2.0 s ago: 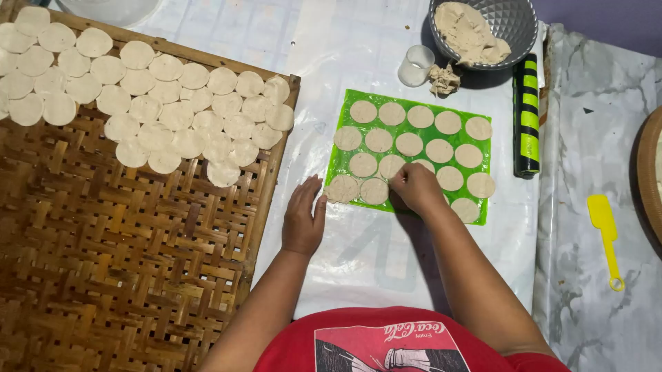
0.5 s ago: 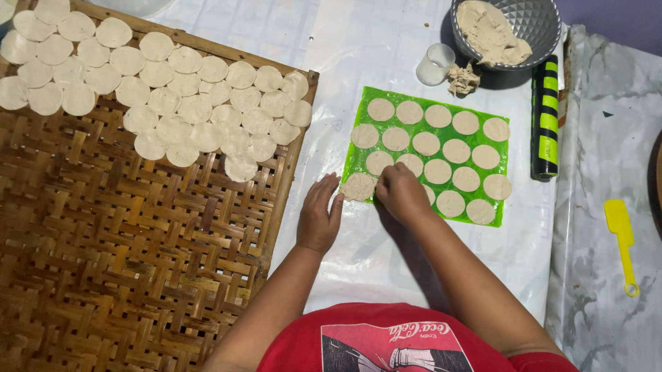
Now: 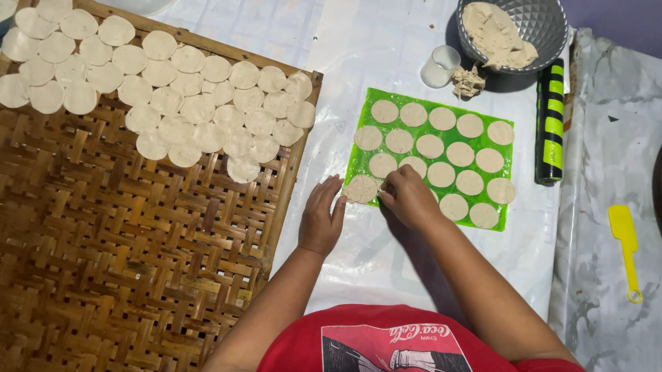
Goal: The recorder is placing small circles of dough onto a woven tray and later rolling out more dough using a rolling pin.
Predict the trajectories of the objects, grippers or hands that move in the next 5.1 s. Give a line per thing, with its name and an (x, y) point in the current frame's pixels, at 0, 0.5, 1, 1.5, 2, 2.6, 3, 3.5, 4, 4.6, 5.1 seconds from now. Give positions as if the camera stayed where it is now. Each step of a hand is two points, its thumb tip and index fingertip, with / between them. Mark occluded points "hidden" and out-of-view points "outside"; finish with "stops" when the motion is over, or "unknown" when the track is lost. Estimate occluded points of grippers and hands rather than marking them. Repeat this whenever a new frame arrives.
yellow plastic spatula: (627, 244) (627, 244) (627, 244) (627, 244) (627, 244) (627, 244) (619, 238) (585, 241) (516, 229) (515, 219) (522, 205)
left hand: (343, 196)/(342, 179) (344, 196)/(342, 179) (342, 193)/(341, 177) (345, 191)/(345, 175) (344, 192)/(344, 175) (339, 191)/(339, 175) (331, 190)/(334, 175) (408, 237)/(408, 212) (431, 258)/(431, 235) (431, 257)/(430, 235) (421, 235)/(421, 218)
right hand: (382, 195)/(388, 188) (430, 147)/(435, 148) (479, 70)/(480, 65) (392, 174)/(398, 170) (457, 117)/(465, 116) (501, 113)/(505, 97) (606, 254)/(632, 248) (578, 263)/(592, 249) (524, 248)/(524, 235) (522, 238)/(521, 226) (527, 226)/(530, 211)

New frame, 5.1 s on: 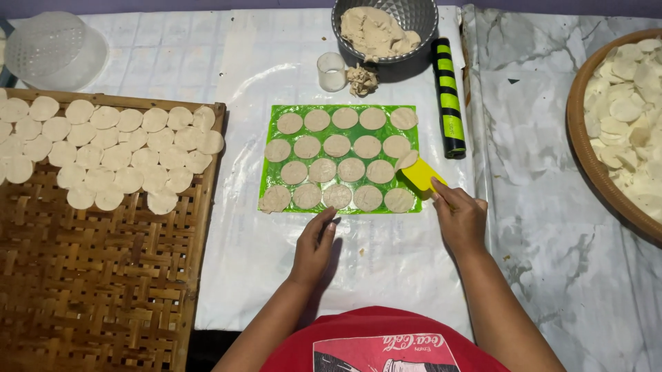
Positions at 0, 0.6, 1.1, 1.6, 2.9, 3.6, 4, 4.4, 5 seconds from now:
yellow plastic spatula: (427, 179) (335, 230) (299, 243) (283, 245) (280, 248) (378, 181) (400, 170) (399, 162) (267, 216)
small dough circle: (408, 160) (318, 214) (197, 221) (145, 210) (136, 209) (119, 214) stops
small dough circle: (396, 147) (396, 147) (396, 147) (396, 147) (396, 147) (396, 147) (396, 147) (396, 147) (260, 211)
left hand: (335, 228)/(335, 212) (308, 205)/(320, 204) (200, 225)/(197, 218) (145, 209)/(143, 204) (137, 210)/(133, 208) (209, 222)/(188, 204) (252, 226)/(243, 207) (249, 224)/(243, 207) (241, 200)/(279, 203)
right hand: (434, 197)/(432, 182) (367, 239)/(352, 223) (335, 252)/(323, 237) (322, 255)/(312, 237) (320, 260)/(309, 243) (396, 202)/(397, 184) (414, 183)/(416, 177) (413, 176)/(415, 167) (306, 225)/(295, 210)

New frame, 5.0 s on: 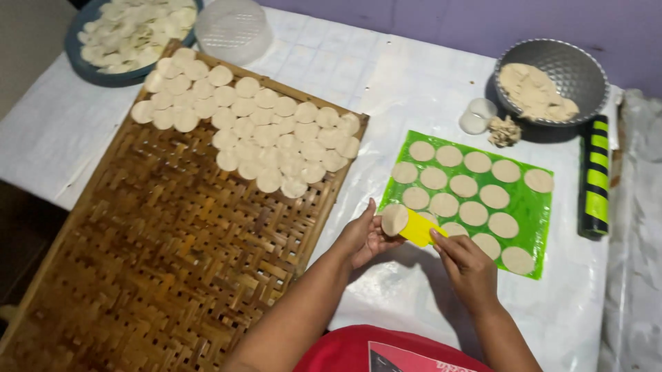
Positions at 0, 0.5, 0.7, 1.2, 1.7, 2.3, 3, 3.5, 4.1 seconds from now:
yellow plastic spatula: (423, 230) (392, 238) (395, 242) (405, 253) (401, 252) (533, 228) (546, 197) (491, 192) (378, 221)
small dough circle: (394, 219) (332, 213) (262, 199) (214, 162) (214, 156) (204, 151) stops
small dough circle: (538, 181) (538, 181) (538, 181) (538, 181) (538, 181) (538, 181) (538, 181) (470, 172) (351, 211)
left hand: (371, 201)/(401, 216) (332, 206)/(333, 205) (268, 197)/(268, 190) (214, 157)/(216, 154) (213, 152)/(202, 143) (331, 205)/(329, 188) (361, 230)/(364, 218) (356, 206)/(368, 205) (353, 201)/(354, 201)
right hand: (438, 250)/(434, 231) (406, 258)/(403, 243) (410, 261)/(407, 244) (423, 272)/(417, 252) (418, 270)/(415, 252) (538, 243)/(543, 238) (548, 211)/(552, 207) (502, 209)/(504, 192) (393, 239)/(390, 225)

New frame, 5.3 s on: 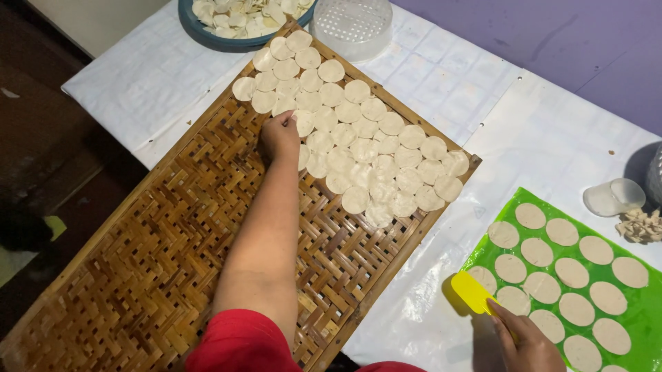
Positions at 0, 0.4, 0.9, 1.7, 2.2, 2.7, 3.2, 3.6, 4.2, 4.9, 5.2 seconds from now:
yellow plastic spatula: (477, 297) (484, 294) (625, 331) (618, 321) (610, 307) (487, 303) (484, 309) (485, 312) (629, 310) (630, 286) (647, 283)
small dough circle: (608, 298) (608, 298) (608, 298) (608, 298) (597, 278) (452, 273) (370, 226) (351, 216) stops
small dough circle: (630, 272) (630, 272) (630, 272) (630, 272) (630, 272) (630, 272) (630, 272) (630, 272) (630, 272) (630, 272) (637, 255)
left hand: (295, 117)/(295, 115) (287, 113)/(274, 107) (444, 254)/(449, 240) (448, 272)/(453, 268) (442, 246)/(452, 252) (450, 269)/(450, 266) (366, 230)/(361, 222) (349, 219)/(343, 214) (357, 218)/(345, 203) (449, 303)/(450, 294) (439, 283)/(442, 275)
right hand: (493, 322)/(491, 302) (502, 322)/(502, 303) (631, 353)/(634, 347) (625, 340)/(625, 332) (615, 337)/(623, 322) (501, 333)/(499, 313) (502, 337)/(500, 318) (504, 340)/(502, 322) (635, 331)/(639, 323) (635, 302)/(639, 298) (649, 305)/(658, 295)

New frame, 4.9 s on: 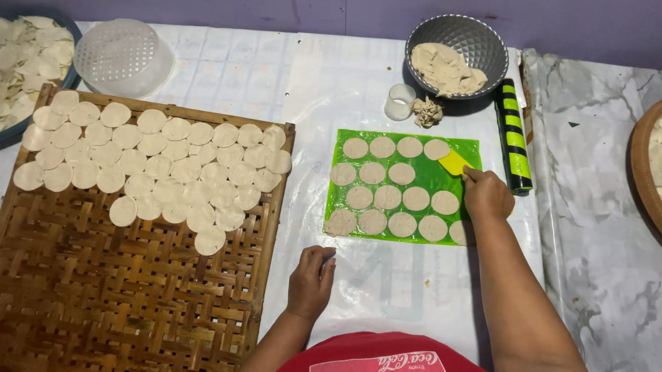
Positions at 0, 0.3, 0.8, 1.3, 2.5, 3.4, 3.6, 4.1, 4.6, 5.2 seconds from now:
yellow plastic spatula: (457, 165) (459, 158) (360, 227) (341, 251) (355, 251) (473, 222) (473, 219) (470, 207) (391, 236) (364, 258)
small dough circle: (437, 149) (440, 143) (331, 224) (248, 244) (181, 235) stops
small dough circle: (445, 203) (445, 203) (445, 203) (445, 203) (445, 203) (445, 203) (445, 203) (447, 197) (356, 234) (237, 245)
left hand: (332, 261)/(332, 253) (321, 248)/(324, 240) (308, 212)/(335, 213) (253, 242)/(251, 237) (185, 232)/(165, 224) (333, 257)/(332, 246) (331, 256)/(329, 245) (322, 249)/(325, 243) (322, 219)/(359, 225) (232, 252)/(231, 247)
right hand: (465, 176)/(467, 170) (468, 174)/(469, 163) (382, 239)/(370, 222) (362, 264)/(354, 251) (376, 265)/(369, 250) (486, 236)/(486, 229) (486, 232)/(483, 226) (483, 222)/(481, 212) (414, 251)/(404, 235) (387, 274)/(377, 259)

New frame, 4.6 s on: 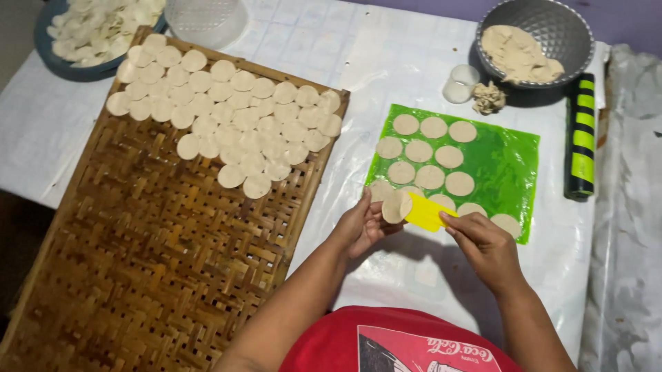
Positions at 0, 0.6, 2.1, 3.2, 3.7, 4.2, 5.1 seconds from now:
yellow plastic spatula: (430, 214) (398, 233) (400, 241) (542, 262) (537, 256) (535, 256) (538, 245)
small dough circle: (396, 207) (286, 195) (218, 174) (224, 164) stops
left hand: (365, 189)/(398, 202) (279, 201)/(279, 197) (205, 172)/(195, 165) (367, 220)/(372, 210) (365, 217)/(369, 208) stops
right hand: (451, 232)/(444, 214) (418, 251)/(411, 236) (420, 259)/(413, 243) (553, 284)/(555, 273) (548, 274)/(550, 265) (548, 276)/(550, 263) (551, 263)/(551, 249)

